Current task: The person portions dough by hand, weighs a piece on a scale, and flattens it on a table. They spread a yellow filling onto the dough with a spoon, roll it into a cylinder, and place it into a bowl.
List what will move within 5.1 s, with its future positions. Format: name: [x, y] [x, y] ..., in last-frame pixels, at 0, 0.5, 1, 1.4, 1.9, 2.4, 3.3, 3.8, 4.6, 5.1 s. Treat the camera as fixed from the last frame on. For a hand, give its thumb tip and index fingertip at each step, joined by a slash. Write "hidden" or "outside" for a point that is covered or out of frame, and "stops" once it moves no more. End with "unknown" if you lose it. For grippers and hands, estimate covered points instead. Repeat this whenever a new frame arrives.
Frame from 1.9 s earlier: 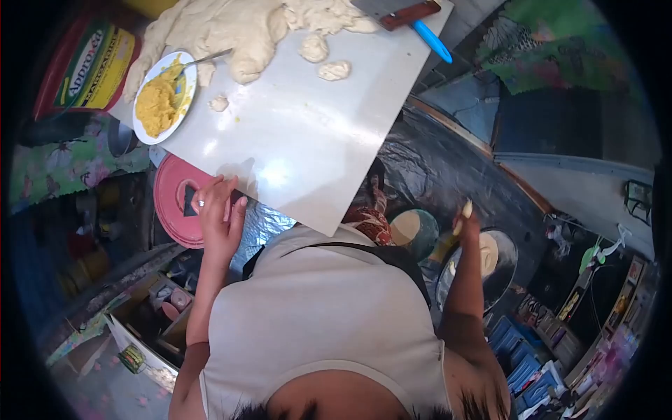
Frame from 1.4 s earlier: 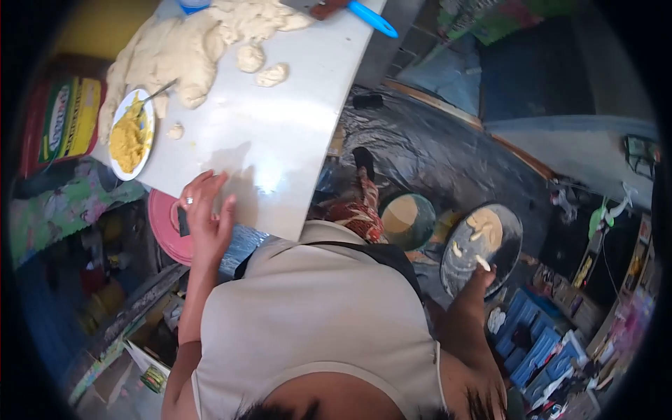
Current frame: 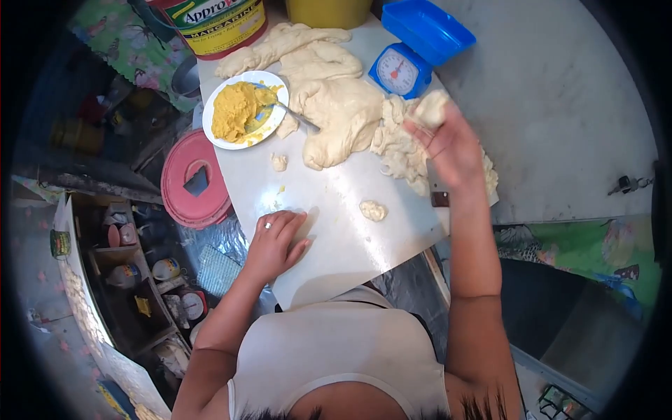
dough portion: [430, 108] [436, 29] [430, 33] [432, 32] [433, 13] [336, 217] [315, 273] [284, 259] [289, 242] [272, 204]
small dough scrap: hidden hidden hidden hidden hidden hidden [333, 268] [533, 171] hidden hidden
left hand: [305, 244]/[301, 215] [301, 240]/[296, 211] [301, 238]/[296, 210] [301, 238]/[296, 210] [300, 240]/[295, 211] [320, 235]/[318, 204] [320, 268]/[315, 263] [295, 271]/[294, 244] [282, 276]/[288, 258] [232, 267]/[232, 250]
right hand: [445, 110]/[434, 100] [435, 25]/[441, 17] [432, 21]/[435, 12] [431, 21]/[436, 10] [425, 21]/[426, 5] [339, 223]/[333, 201] [328, 276]/[322, 267] [533, 165]/[552, 148] [297, 235]/[293, 224] [276, 186]/[274, 171]

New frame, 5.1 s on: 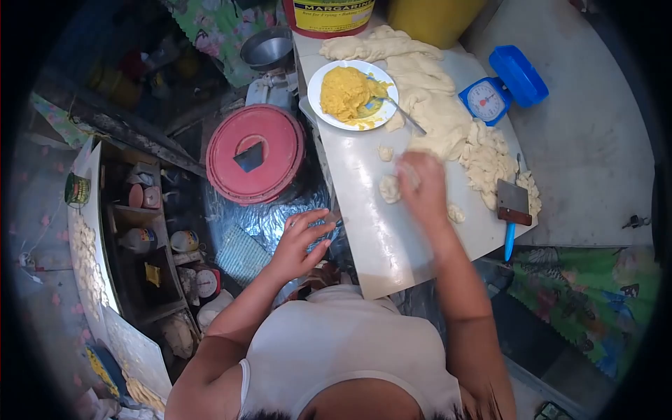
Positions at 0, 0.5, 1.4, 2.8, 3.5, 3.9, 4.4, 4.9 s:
dough portion: [390, 189] [388, 181] [392, 207] [388, 206] [389, 210] [390, 211] [390, 216] [391, 217]
left hand: [328, 245]/[333, 227] [342, 229]/[352, 215] [381, 224]/[388, 194] [382, 264]/[386, 219] [380, 263]/[390, 219] [367, 275]/[378, 232] [393, 223]/[391, 176] [393, 222]/[398, 180]
right hand: [398, 173]/[399, 160] [392, 193]/[388, 177] [364, 258]/[386, 224] [385, 237]/[397, 205] [370, 266]/[382, 232] [382, 277]/[392, 241] [386, 206]/[394, 179] [398, 215]/[409, 187]

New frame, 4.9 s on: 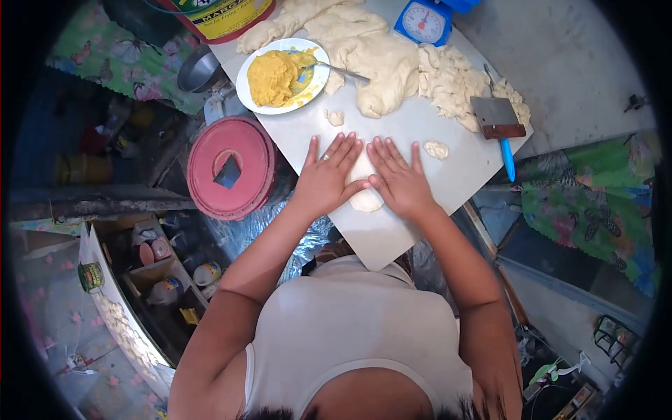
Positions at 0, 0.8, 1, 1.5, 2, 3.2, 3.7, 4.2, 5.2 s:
metal spoon: [336, 69] [336, 69] [336, 69] [336, 69] [336, 69] [336, 69] [331, 68] [318, 75] [328, 89]
left hand: [368, 184]/[357, 139] [360, 247]/[357, 196] [361, 243]/[352, 189] [365, 223]/[355, 171] [354, 187]/[347, 147] [380, 253]/[379, 206] [333, 234]/[351, 194] [230, 116]/[231, 99] [234, 122]/[234, 105]
right hand: [369, 176]/[371, 142] [361, 239]/[364, 197] [365, 242]/[367, 200] [361, 217]/[369, 175] [377, 192]/[386, 159] [363, 183]/[362, 144] [343, 85]/[340, 66] [338, 72]/[323, 68] [324, 92]/[327, 88]

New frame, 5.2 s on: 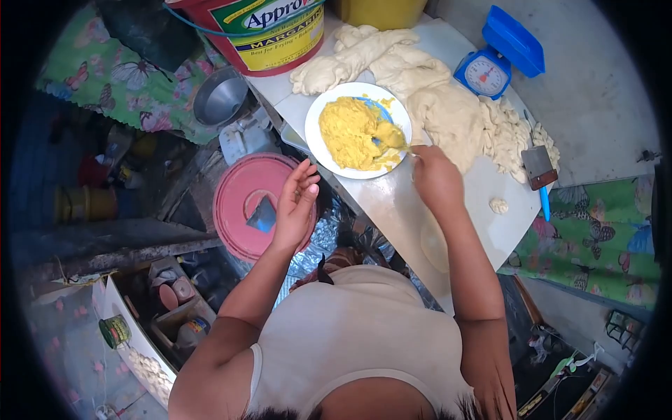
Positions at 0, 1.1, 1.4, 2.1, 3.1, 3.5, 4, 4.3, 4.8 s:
metal spoon: [407, 148] [475, 222] [471, 260] [480, 246] [487, 223] [408, 119] [465, 195] [476, 250] [472, 252]
left hand: [315, 187]/[307, 162] [327, 219]/[316, 193] [350, 233]/[338, 206] [353, 259]/[337, 233] [332, 231]/[318, 206] [332, 214]/[319, 187] [321, 223]/[310, 198] [343, 237]/[332, 211] [352, 256]/[340, 229]
right hand: [417, 159]/[415, 152] [481, 234]/[477, 224] [487, 274]/[483, 268] [501, 254]/[499, 249] [494, 230]/[494, 227] [422, 129]/[415, 122] [478, 205]/[474, 197] [496, 262]/[492, 256] [489, 259]/[483, 253]

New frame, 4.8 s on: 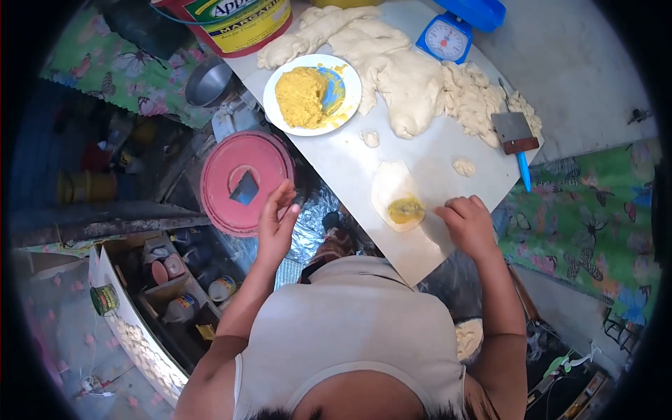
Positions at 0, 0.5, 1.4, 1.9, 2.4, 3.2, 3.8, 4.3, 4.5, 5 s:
dough portion: [398, 196] [398, 196] [398, 196] [395, 196] [391, 193] [391, 185] [389, 180] stops
metal spoon: [428, 211] [426, 195] [367, 81] stops
left hand: [296, 207]/[287, 182] [278, 222]/[267, 201] [356, 232]/[357, 217] [389, 236]/[390, 231] [373, 204]/[373, 198] [371, 199]/[366, 194] [364, 193]/[364, 183] [374, 189]/[373, 167] [368, 190]/[373, 170] [376, 189]/[381, 172]
right hand: [450, 220]/[440, 212] [438, 195]/[437, 191] [382, 88]/[380, 80] [422, 225]/[419, 222] [420, 194]/[416, 192] [421, 189]/[418, 179] [419, 185]/[419, 177] [413, 181]/[412, 160] [414, 187]/[409, 168] [404, 189]/[399, 175]

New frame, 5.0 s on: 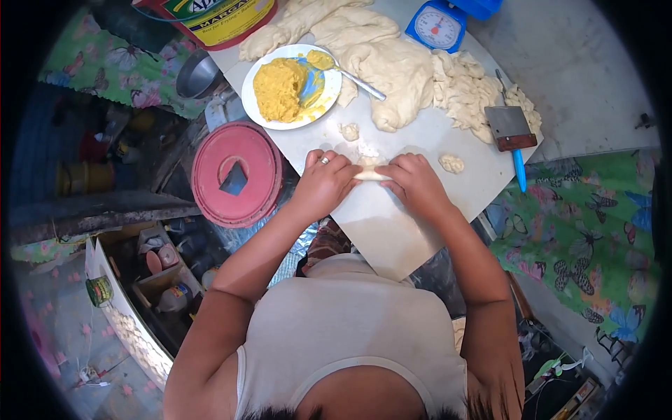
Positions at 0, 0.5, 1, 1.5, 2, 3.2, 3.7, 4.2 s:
dough portion: [370, 173] [372, 171] [374, 172] [373, 173] [368, 164] [374, 143] [377, 214] [397, 188]
left hand: [355, 185]/[359, 167] [353, 182]/[362, 165] [351, 186]/[361, 171] [354, 185]/[362, 174] [352, 169]/[353, 158] [360, 154]/[361, 135] [354, 222]/[362, 197] [373, 187]/[386, 151]
right hand: [384, 186]/[378, 170] [380, 185]/[375, 160] [374, 188]/[366, 157] [382, 179]/[380, 144] [384, 174]/[383, 160] [383, 155]/[383, 137] [394, 234]/[399, 208] [423, 173]/[436, 146]

